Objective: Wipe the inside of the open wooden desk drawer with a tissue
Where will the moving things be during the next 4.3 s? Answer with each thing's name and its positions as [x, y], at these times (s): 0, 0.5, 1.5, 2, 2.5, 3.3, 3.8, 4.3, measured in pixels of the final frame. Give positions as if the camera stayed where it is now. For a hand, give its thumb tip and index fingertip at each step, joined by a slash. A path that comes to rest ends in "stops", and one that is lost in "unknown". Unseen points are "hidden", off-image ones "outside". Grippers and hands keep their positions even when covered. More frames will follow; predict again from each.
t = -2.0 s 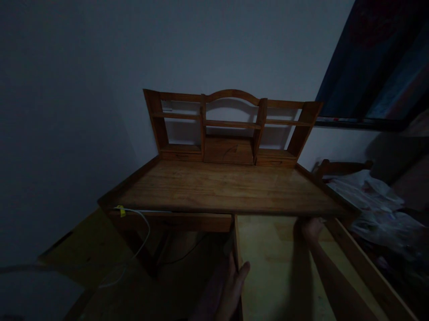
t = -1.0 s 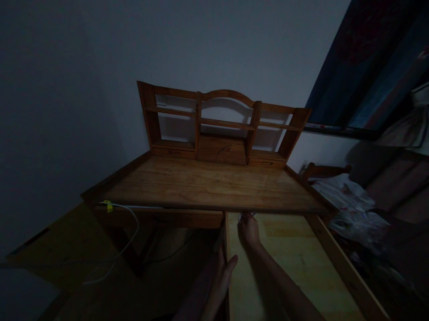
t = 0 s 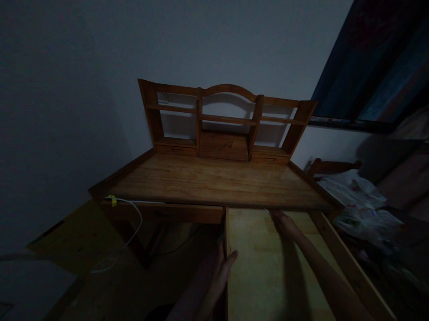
white tissue: [269, 211] [304, 214] [305, 218] [304, 218] [305, 219] [234, 219] [277, 226] hidden
right hand: [278, 223]/[267, 211] [314, 229]/[304, 214] [312, 237]/[304, 221] [312, 238]/[303, 221] [312, 238]/[303, 221] [245, 239]/[232, 223] [294, 252]/[277, 232] unknown

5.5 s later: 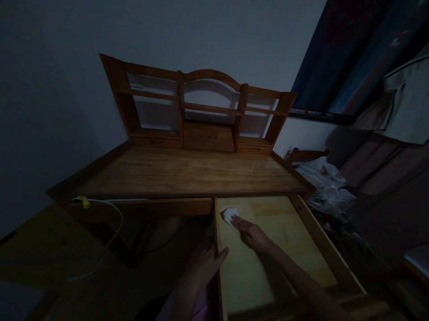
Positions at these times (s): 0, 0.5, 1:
white tissue: [231, 216] [246, 208] [247, 208]
right hand: [248, 235]/[231, 221] [259, 226]/[245, 214] [261, 227]/[247, 213]

